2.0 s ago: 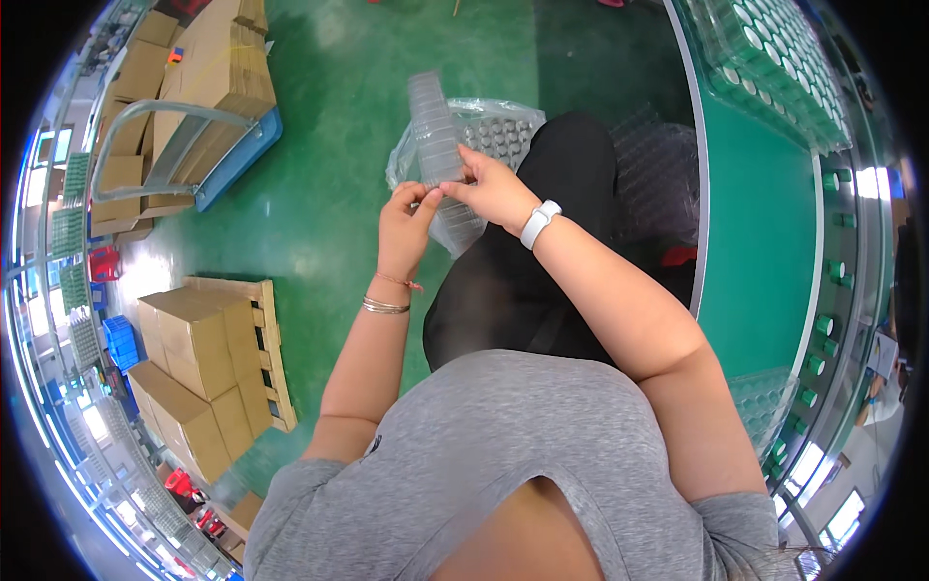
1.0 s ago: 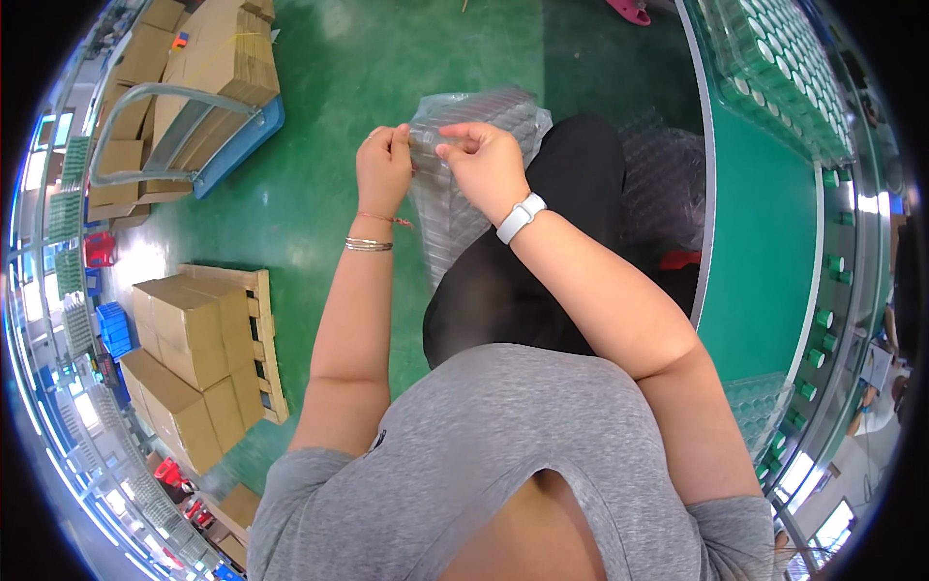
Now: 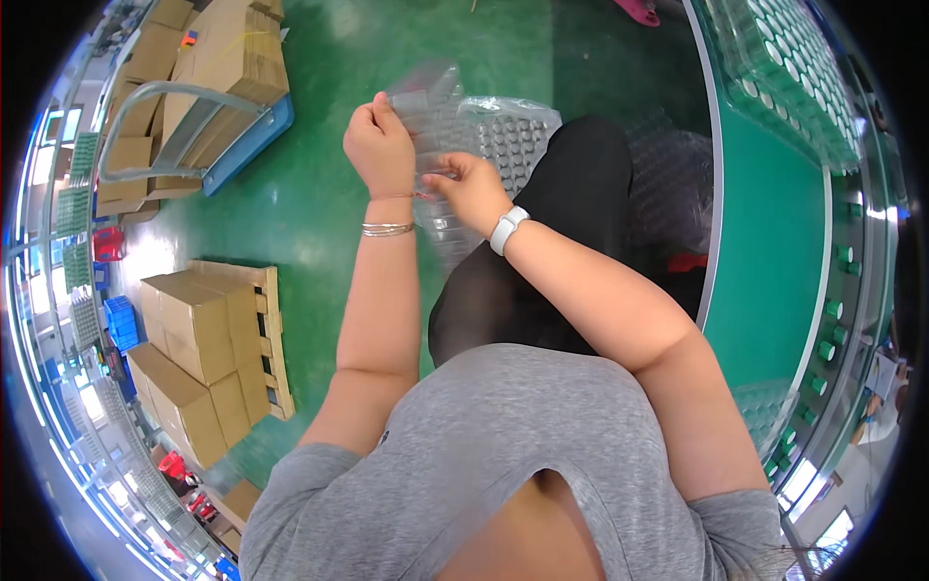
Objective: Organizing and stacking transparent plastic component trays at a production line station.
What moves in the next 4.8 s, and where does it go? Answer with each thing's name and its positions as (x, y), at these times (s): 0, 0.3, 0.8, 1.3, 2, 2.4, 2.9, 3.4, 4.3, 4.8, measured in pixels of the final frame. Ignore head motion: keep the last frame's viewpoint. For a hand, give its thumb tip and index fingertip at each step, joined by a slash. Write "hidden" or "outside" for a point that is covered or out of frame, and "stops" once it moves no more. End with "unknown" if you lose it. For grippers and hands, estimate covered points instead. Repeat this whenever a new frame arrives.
clear plastic tray stack: (438, 167) (459, 149) (459, 160) (460, 163) (460, 189) (455, 193) (451, 183) (435, 190) (410, 193) (423, 179)
left hand: (383, 92)/(390, 116) (384, 84)/(396, 111) (387, 82)/(399, 108) (415, 81)/(411, 103) (431, 91)/(420, 123) (422, 85)/(414, 119) (430, 94)/(417, 122) (440, 118)/(424, 138) (376, 89)/(359, 126) (392, 136)/(383, 134)
right hand: (427, 177)/(430, 166) (433, 175)/(434, 170) (437, 168)/(441, 167) (446, 170)/(453, 166) (450, 153)/(451, 157) (460, 143)/(456, 157) (458, 150)/(485, 144) (472, 170)/(461, 123) (437, 165)/(404, 139) (467, 140)/(454, 111)

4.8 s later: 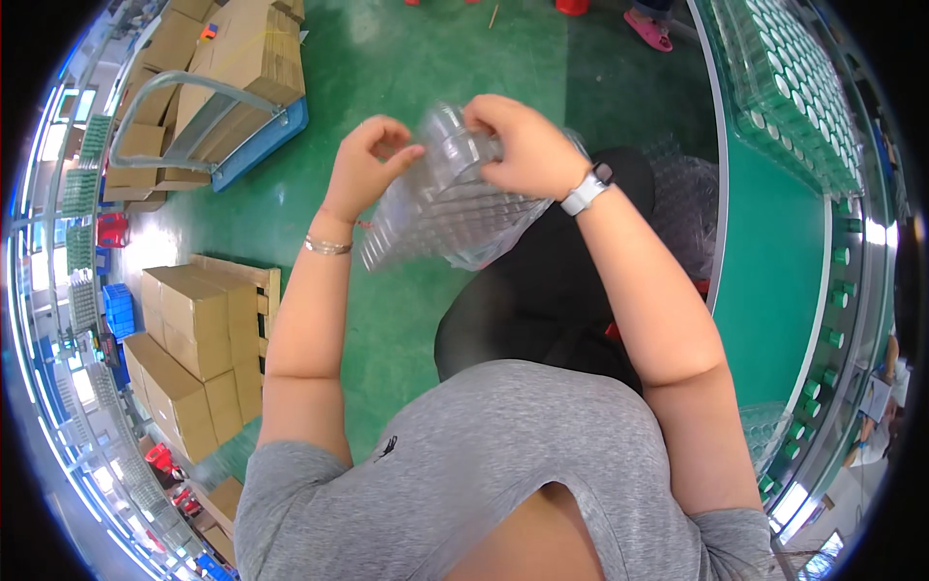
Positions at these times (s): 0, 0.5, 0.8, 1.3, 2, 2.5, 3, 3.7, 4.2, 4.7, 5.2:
clear plastic tray stack: (443, 192) (450, 204) (438, 197) (455, 206) (453, 215) (396, 184) (358, 180) (479, 108) (503, 101) (472, 135) (448, 221)
clear plastic tray: hidden hidden hidden hidden hidden (494, 200) (603, 63) (670, 189) (660, 174) stops
left hand: (413, 146)/(404, 143) (423, 187)/(412, 196) (420, 175)/(414, 189) (423, 180)/(426, 191) (434, 165)/(424, 182) (364, 147)/(358, 162) (331, 172)/(329, 181) (412, 115)/(424, 132) (447, 111)/(452, 127) (435, 126)/(440, 139) (429, 188)/(430, 213)
right hand: (489, 157)/(478, 128) (532, 145)/(494, 110) (474, 214)/(437, 173) (449, 214)/(431, 204) (467, 230)/(440, 216) (490, 194)/(465, 187) (643, 130)/(658, 111) (678, 242)/(675, 243) (635, 188)/(636, 187) (472, 140)/(491, 110) (445, 196)/(452, 178)

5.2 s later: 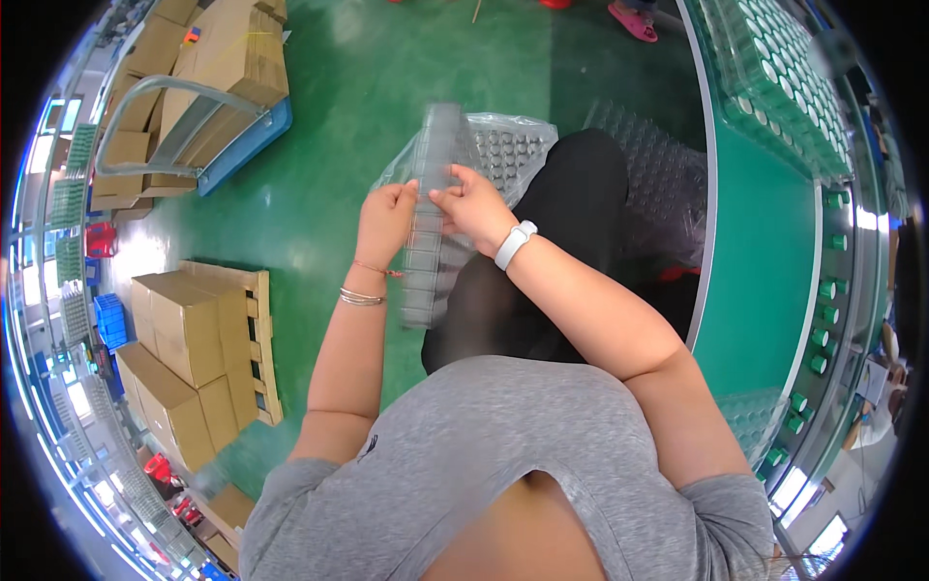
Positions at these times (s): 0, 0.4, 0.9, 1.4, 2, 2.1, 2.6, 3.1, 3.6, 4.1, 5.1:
clear plastic tray stack: (436, 215) (443, 213) (437, 205) (425, 208) (448, 207) (447, 206) (385, 192) (293, 182) (408, 149) (473, 130) (435, 199)
clear plastic tray: hidden hidden hidden hidden hidden hidden (461, 200) (538, 17) (643, 153) (648, 166) (650, 158)
left hand: (416, 183)/(418, 208) (418, 181)/(417, 206) (419, 177)/(414, 197) (414, 193)/(413, 190) (420, 174)/(421, 191) (418, 174)/(418, 189) (338, 161)/(342, 173) (271, 168)/(274, 175) (322, 155)/(339, 162) (404, 133)/(417, 145) (407, 171)/(411, 183)
right hand: (432, 190)/(438, 172) (437, 191)/(450, 175) (438, 201)/(454, 175) (426, 201)/(434, 188) (433, 195)/(432, 197) (436, 195)/(436, 196) (458, 178)/(453, 180) (551, 63)/(546, 54) (622, 172)/(624, 167) (628, 187)/(630, 185) (420, 179)/(431, 160)

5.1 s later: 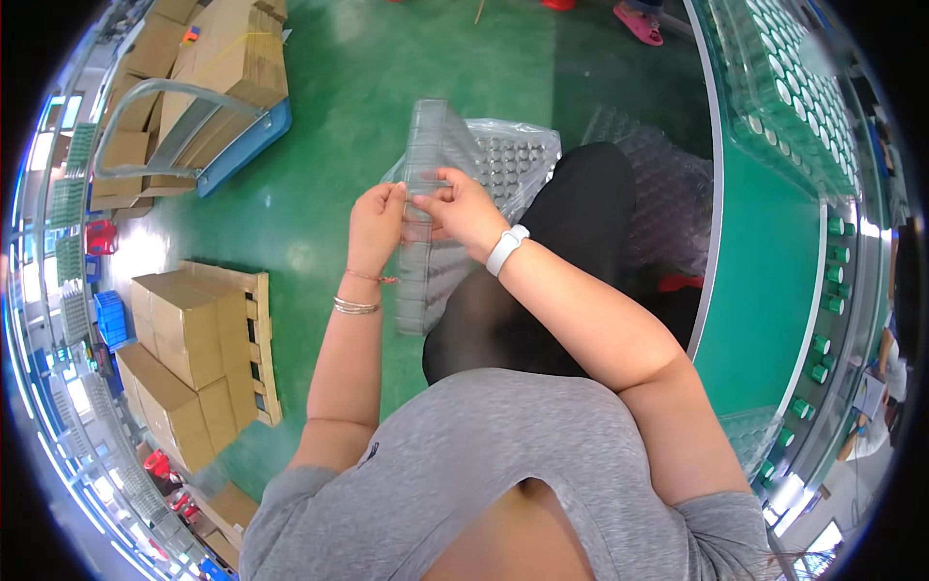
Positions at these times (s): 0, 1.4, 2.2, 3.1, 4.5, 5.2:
clear plastic tray stack: (433, 215) (446, 204) (458, 209) (388, 176) (432, 158) (412, 166)
clear plastic tray: hidden hidden hidden (442, 188) hidden (464, 179)
left hand: (404, 186)/(409, 199) (420, 198)/(417, 203) (424, 184)/(425, 206) (366, 145)/(363, 168) (402, 135)/(403, 141) (391, 139)/(393, 159)
right hand: (417, 197)/(429, 174) (445, 190)/(457, 167) (440, 206)/(452, 171) (442, 175)/(454, 145) (451, 151)/(452, 131) (464, 148)/(462, 143)

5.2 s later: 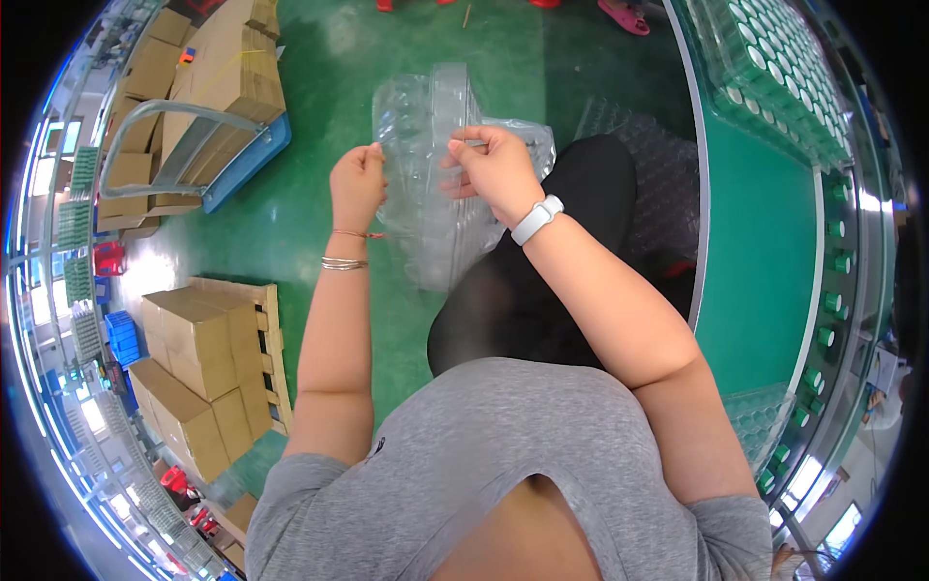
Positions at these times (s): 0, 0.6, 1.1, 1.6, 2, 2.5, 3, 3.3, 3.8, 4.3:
clear plastic tray stack: (402, 167) (373, 139) (449, 109) (444, 127) (432, 152) (398, 139) (431, 134) (453, 89) (431, 124) (421, 160)
clear plastic tray: (451, 174) (457, 134) hidden hidden hidden (450, 153) hidden hidden hidden hidden
left hand: (380, 143)/(384, 162) (329, 120)/(340, 141) (353, 124)/(375, 130) (398, 56)/(401, 79) (422, 109)/(419, 118) (362, 103)/(366, 116) (383, 109)/(389, 122) (337, 71)/(360, 84) (371, 77)/(381, 91) (407, 125)/(404, 128)
right hand: (448, 145)/(447, 141) (472, 110)/(474, 104) (442, 191)/(450, 182) (456, 243)/(448, 238) (438, 142)/(440, 132) (452, 137)/(450, 129) (454, 147)/(451, 134) (461, 194)/(459, 185) (485, 215)/(465, 201) (427, 142)/(435, 128)

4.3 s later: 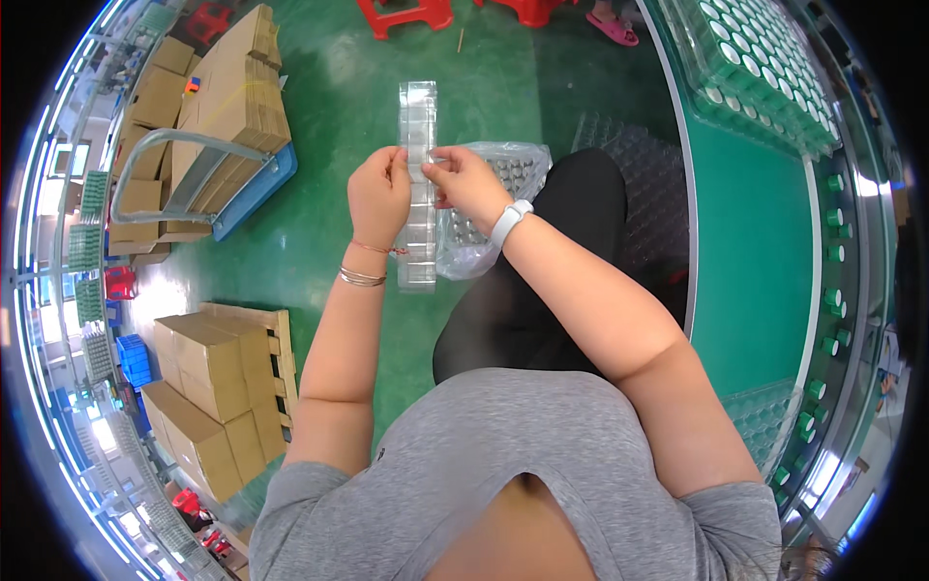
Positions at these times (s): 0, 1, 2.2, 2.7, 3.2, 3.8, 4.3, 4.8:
clear plastic tray stack: (418, 186) (381, 169) (427, 184) (342, 164) (361, 149) (434, 132) (440, 103) (465, 92)
clear plastic tray: hidden (464, 157) hidden (511, 135) (581, 46) (628, 173) (639, 178) (639, 178)
left hand: (402, 153)/(400, 156) (339, 148)/(349, 157) (409, 152)/(406, 162) (295, 142)/(299, 151) (314, 161)/(325, 168) (371, 173)/(392, 186) (356, 134)/(387, 149) (362, 142)/(379, 141)
right hand: (423, 168)/(431, 154) (472, 148)/(470, 136) (429, 179)/(435, 159) (499, 129)/(504, 111) (584, 96)/(576, 79) (623, 202)/(622, 196) (610, 143)/(610, 145) (579, 128)/(559, 135)

